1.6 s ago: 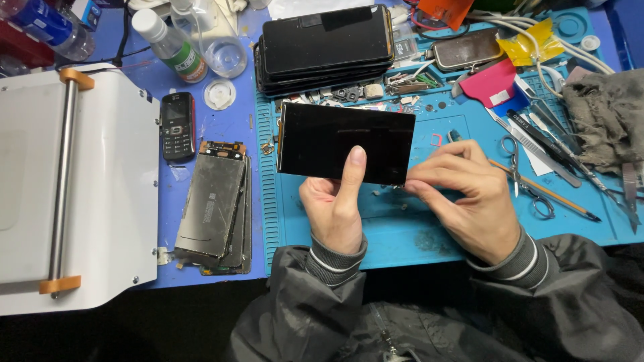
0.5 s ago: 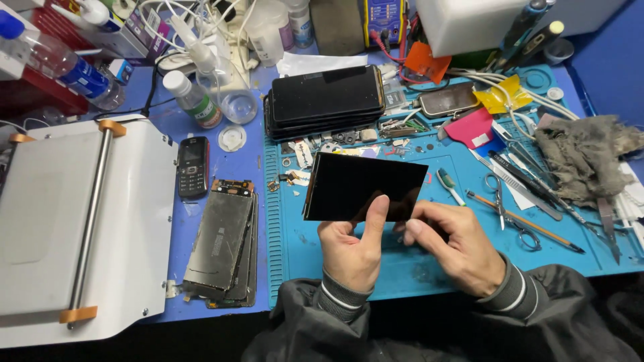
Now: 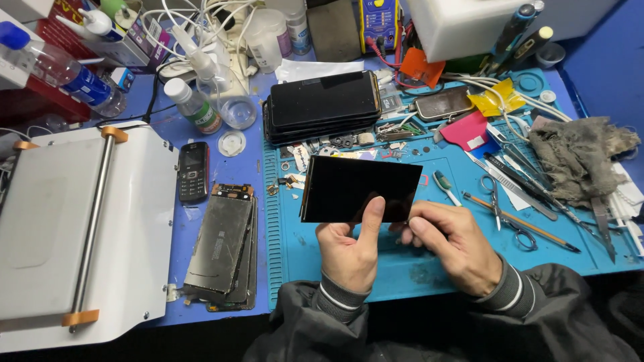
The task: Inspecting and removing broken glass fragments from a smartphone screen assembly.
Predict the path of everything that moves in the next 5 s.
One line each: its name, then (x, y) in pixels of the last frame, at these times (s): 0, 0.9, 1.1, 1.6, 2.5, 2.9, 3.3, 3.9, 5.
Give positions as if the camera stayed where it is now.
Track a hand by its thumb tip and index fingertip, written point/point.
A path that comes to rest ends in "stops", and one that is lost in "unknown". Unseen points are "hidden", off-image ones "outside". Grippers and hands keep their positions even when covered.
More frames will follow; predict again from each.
black smartphone display panel: (361, 191) (356, 184) (359, 185) (354, 186) (343, 187) (349, 190) (351, 190) (356, 192) (364, 191)
left hand: (379, 203)/(382, 214) (374, 201)/(367, 250) (374, 206)/(364, 254) (368, 205)/(365, 244) (358, 195)/(337, 242) (363, 195)/(341, 243) (367, 198)/(354, 238) (372, 199)/(348, 242) (355, 193)/(355, 185)
right hand: (411, 220)/(404, 237) (409, 217)/(397, 233) (420, 212)/(405, 236) (405, 221)/(398, 240) (399, 227)/(397, 210) (411, 218)/(406, 216) (410, 227)/(403, 196) (418, 209)/(413, 205) (409, 237)/(414, 255)

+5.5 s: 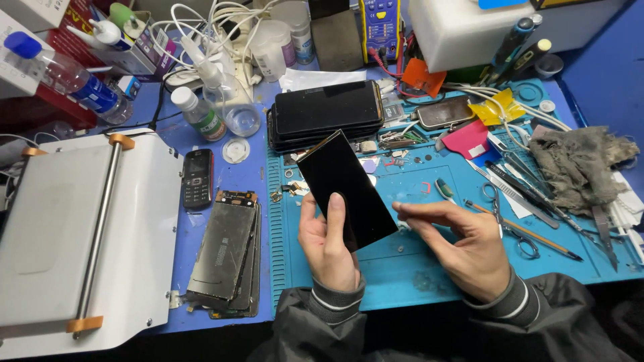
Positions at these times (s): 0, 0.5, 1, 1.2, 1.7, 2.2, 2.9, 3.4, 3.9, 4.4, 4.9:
black smartphone display panel: (347, 191) (355, 193) (363, 196) (362, 194) (368, 193) (369, 195) (369, 198) (370, 197) (372, 196) (375, 197) (349, 195)
left hand: (336, 198)/(334, 190) (345, 199)/(341, 194) (355, 201)/(349, 203) (354, 201)/(348, 202) (375, 206)/(354, 209) (376, 206)/(351, 184) (377, 208)/(352, 186) (379, 209)/(356, 188) (383, 208)/(362, 203) (384, 210)/(363, 207) (353, 195)/(338, 188)
right hand: (412, 220)/(402, 208) (410, 219)/(402, 213) (408, 224)/(405, 228) (408, 224)/(402, 214) (401, 232)/(415, 242) (402, 230)/(414, 229) (432, 205)/(419, 238) (432, 204)/(419, 239) (432, 202)/(418, 240) (407, 226)/(413, 229) (413, 209)/(404, 209)

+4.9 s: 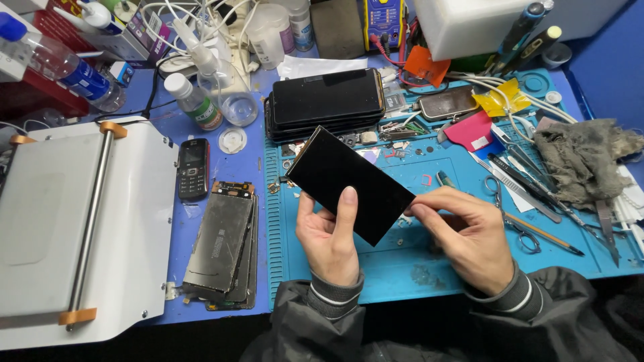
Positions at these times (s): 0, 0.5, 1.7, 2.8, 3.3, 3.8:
black smartphone display panel: (350, 186) (353, 187) (382, 198) (391, 198) stops
left hand: (354, 186)/(339, 179) (357, 186)/(341, 179) (391, 199)/(386, 203) (393, 205)/(400, 211) (397, 208)/(399, 207) (388, 205)/(392, 218)
right hand: (415, 201)/(406, 201) (417, 211)/(405, 214) (411, 221)/(413, 207) (398, 236)/(406, 207) (430, 203)/(412, 202) (438, 201)/(434, 235)

